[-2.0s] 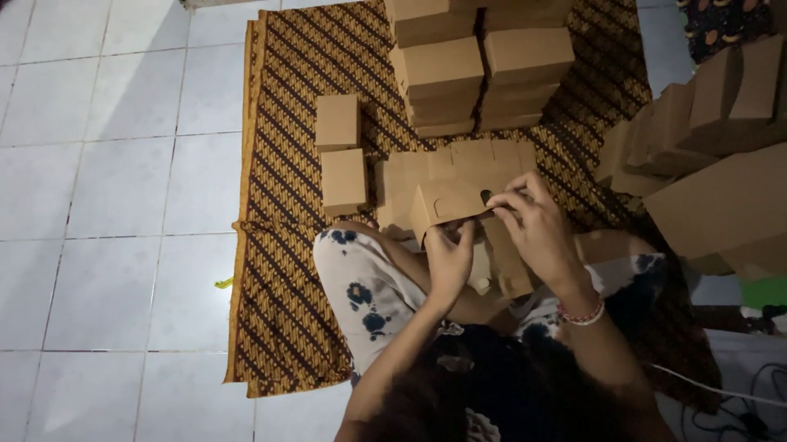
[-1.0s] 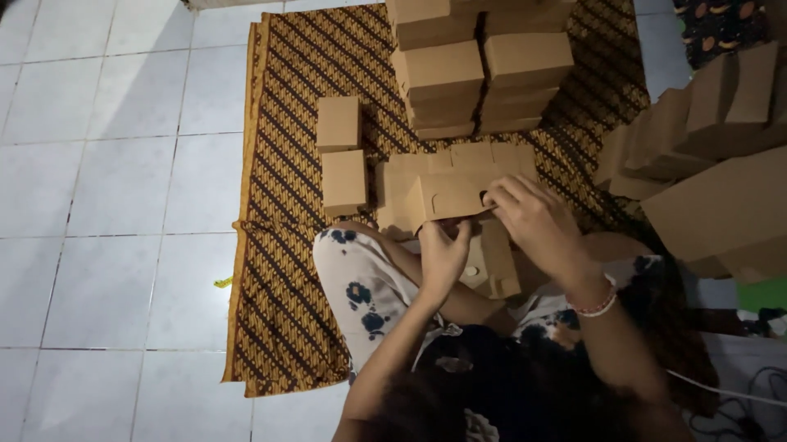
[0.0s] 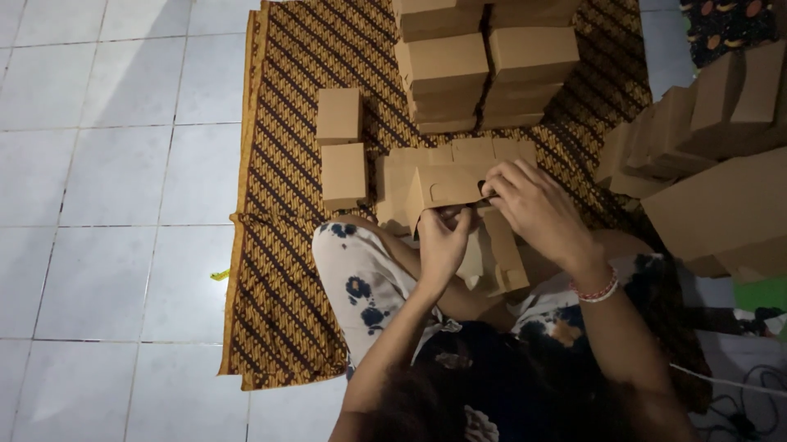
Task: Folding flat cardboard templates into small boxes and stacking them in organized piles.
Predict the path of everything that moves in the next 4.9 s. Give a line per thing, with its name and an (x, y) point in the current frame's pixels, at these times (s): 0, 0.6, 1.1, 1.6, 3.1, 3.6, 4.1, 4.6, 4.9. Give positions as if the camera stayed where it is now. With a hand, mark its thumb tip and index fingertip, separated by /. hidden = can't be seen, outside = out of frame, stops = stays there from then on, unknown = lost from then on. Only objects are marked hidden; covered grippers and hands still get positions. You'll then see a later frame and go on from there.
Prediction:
brown cardboard box: (462, 206) (463, 205) (465, 204) (465, 204) (460, 205) (460, 202) (459, 199) (441, 192) (439, 191)
left hand: (465, 202)/(459, 217) (467, 199)/(460, 217) (470, 203)/(465, 219) (481, 224)/(457, 198) (477, 218)/(440, 191) (481, 214)/(443, 187) (473, 214)/(437, 191) (447, 196)/(419, 192) (447, 188)/(431, 194)
right hand: (492, 198)/(495, 193) (492, 202)/(495, 192) (490, 202)/(499, 195) (491, 202)/(497, 194) (490, 197)/(493, 192) (486, 193)/(493, 190) (485, 193)/(489, 190) (471, 213)/(468, 198) (480, 219)/(466, 203)

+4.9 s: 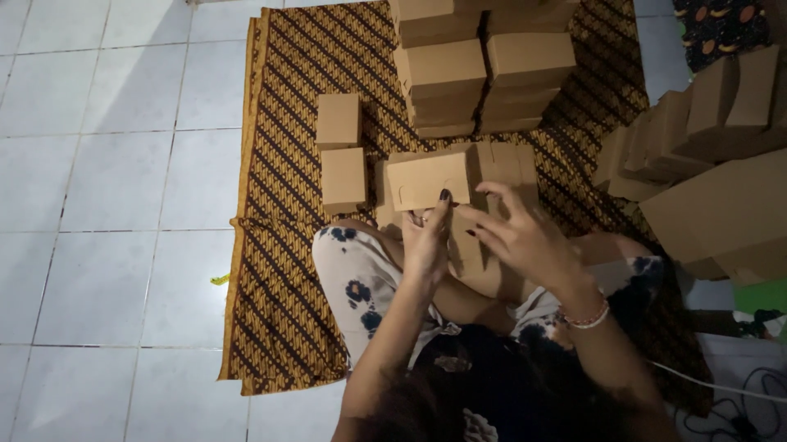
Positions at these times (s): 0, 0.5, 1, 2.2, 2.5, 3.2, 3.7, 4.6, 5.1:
brown cardboard box: (438, 194) (469, 204) (478, 197) (493, 169) (486, 172) (488, 186) (466, 201) (447, 199) (445, 200)
left hand: (445, 191)/(429, 197) (401, 196)/(422, 196) (403, 201)/(430, 196) (348, 211)/(347, 185) (388, 225)/(403, 214) (415, 228)/(427, 212) (409, 207)/(421, 205) (402, 197)/(421, 193) (402, 197)/(424, 188)
right hand: (479, 221)/(465, 206) (563, 200)/(549, 158) (563, 224)/(522, 174) (575, 160)/(585, 144) (581, 159)/(581, 147) (584, 171)/(588, 141) (545, 214)/(549, 182) (520, 206)/(501, 187) (492, 211)/(477, 198)

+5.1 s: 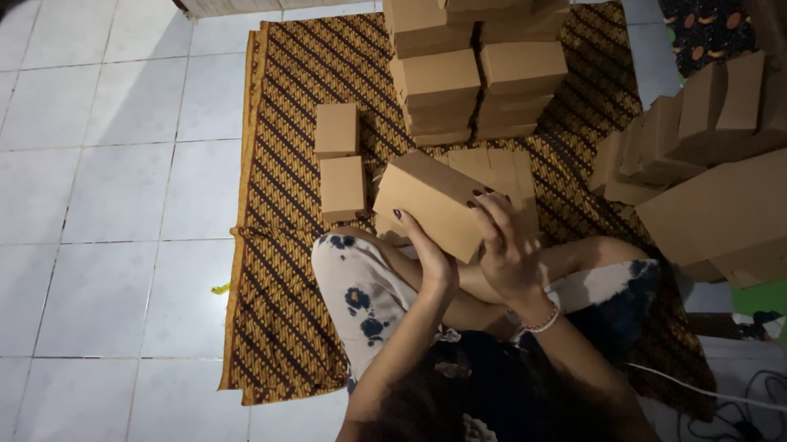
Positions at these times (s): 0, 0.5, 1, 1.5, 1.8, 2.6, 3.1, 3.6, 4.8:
brown cardboard box: (437, 205) (435, 201) (457, 201) (450, 205) (457, 206) outside outside outside outside
left hand: (394, 203)/(418, 194) (394, 202)/(402, 199) (364, 211)/(389, 194) (408, 217)/(388, 188) (427, 227)/(401, 192) (370, 239)/(352, 228) (365, 232)/(349, 221) stops
right hand: (483, 214)/(467, 202) (468, 248)/(464, 212) (491, 235)/(484, 231) (475, 254)/(504, 209) (503, 225)/(516, 196) outside outside outside outside

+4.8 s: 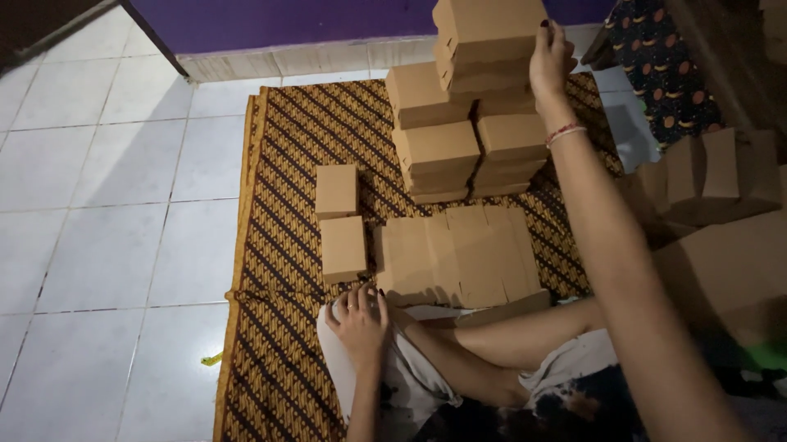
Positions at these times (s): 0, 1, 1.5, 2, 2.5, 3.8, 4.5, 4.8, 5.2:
brown cardboard box: (492, 27) (514, 69) (514, 69) (514, 69) hidden hidden hidden hidden hidden
brown cardboard box template: (457, 258) (457, 258) (460, 251) (458, 253) (461, 254) (463, 297) (561, 326) (562, 335) (550, 329)
left hand: (382, 297)/(365, 286) (385, 306)/(373, 299) (389, 303)/(379, 293) (389, 304)/(380, 295) (388, 305)/(379, 296) (486, 332)/(455, 297) (506, 367)/(522, 336) (505, 365)/(532, 344) (520, 356)/(504, 323)
right hand: (545, 27)/(547, 20) (504, 252)/(521, 248) (516, 264)/(522, 263) (518, 253)/(524, 256) (524, 245)/(528, 246) (499, 373)/(486, 349) (577, 313)/(579, 276) (578, 311)/(570, 296) (593, 309)/(586, 311)

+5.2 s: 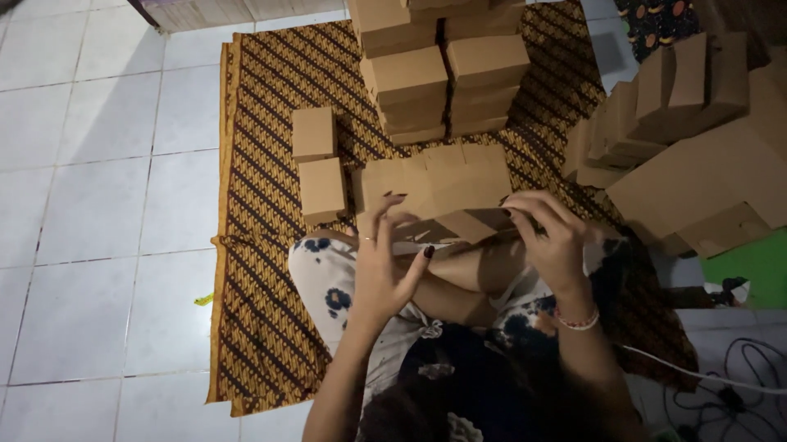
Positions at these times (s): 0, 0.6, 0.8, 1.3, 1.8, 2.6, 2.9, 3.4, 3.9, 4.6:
brown cardboard box template: (465, 223) (454, 228) (446, 235) (440, 248) (438, 240) (425, 203) (425, 202) (425, 202) (423, 204) (416, 202)
left hand: (434, 248)/(419, 219) (430, 237)/(419, 245) (414, 226)/(417, 250) (384, 221)/(385, 257) (397, 240)/(394, 242) (445, 242)/(449, 221) (451, 237)/(452, 217) (452, 237)/(458, 217) (452, 240)/(459, 217) (446, 236)/(445, 211)
right hand: (508, 205)/(500, 207) (493, 219)/(494, 218) (477, 230)/(479, 227) (464, 253)/(457, 252) (474, 240)/(474, 238) (491, 207)/(499, 210) (480, 210)/(489, 208) (475, 212)/(483, 212) (475, 211)/(484, 212) (470, 215)/(472, 217)

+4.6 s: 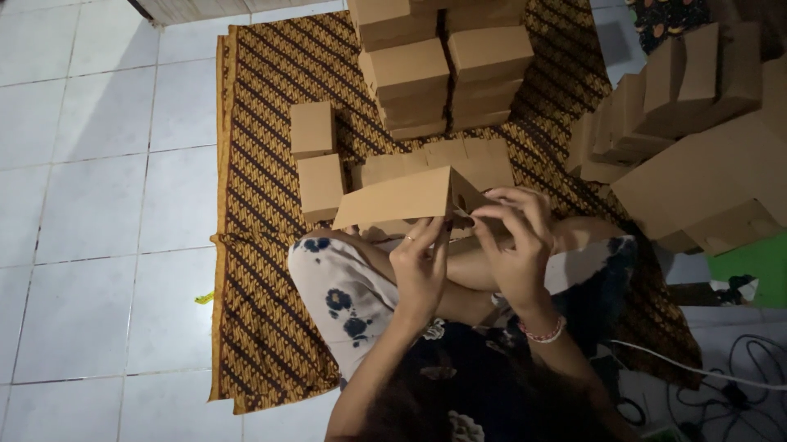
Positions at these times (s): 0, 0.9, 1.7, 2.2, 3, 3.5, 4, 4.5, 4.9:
brown cardboard box template: (416, 200) (413, 202) (415, 206) (436, 191) (462, 193) (459, 193) (483, 200) (478, 199) (485, 206)
left hand: (446, 235)/(445, 209) (454, 232)/(449, 204) (445, 234)/(448, 216) (367, 212)/(381, 201) (387, 211)/(399, 207) (389, 205)/(401, 199) (420, 236)/(417, 202) (431, 245)/(425, 220) (470, 248)/(465, 235)
right hand: (471, 213)/(473, 215) (465, 213)/(467, 216) (486, 210)/(492, 220) (521, 200)/(519, 213) (544, 201)/(545, 214) (542, 200)/(540, 214) (558, 202)/(567, 196) (547, 204)/(553, 174) (493, 213)/(486, 188)

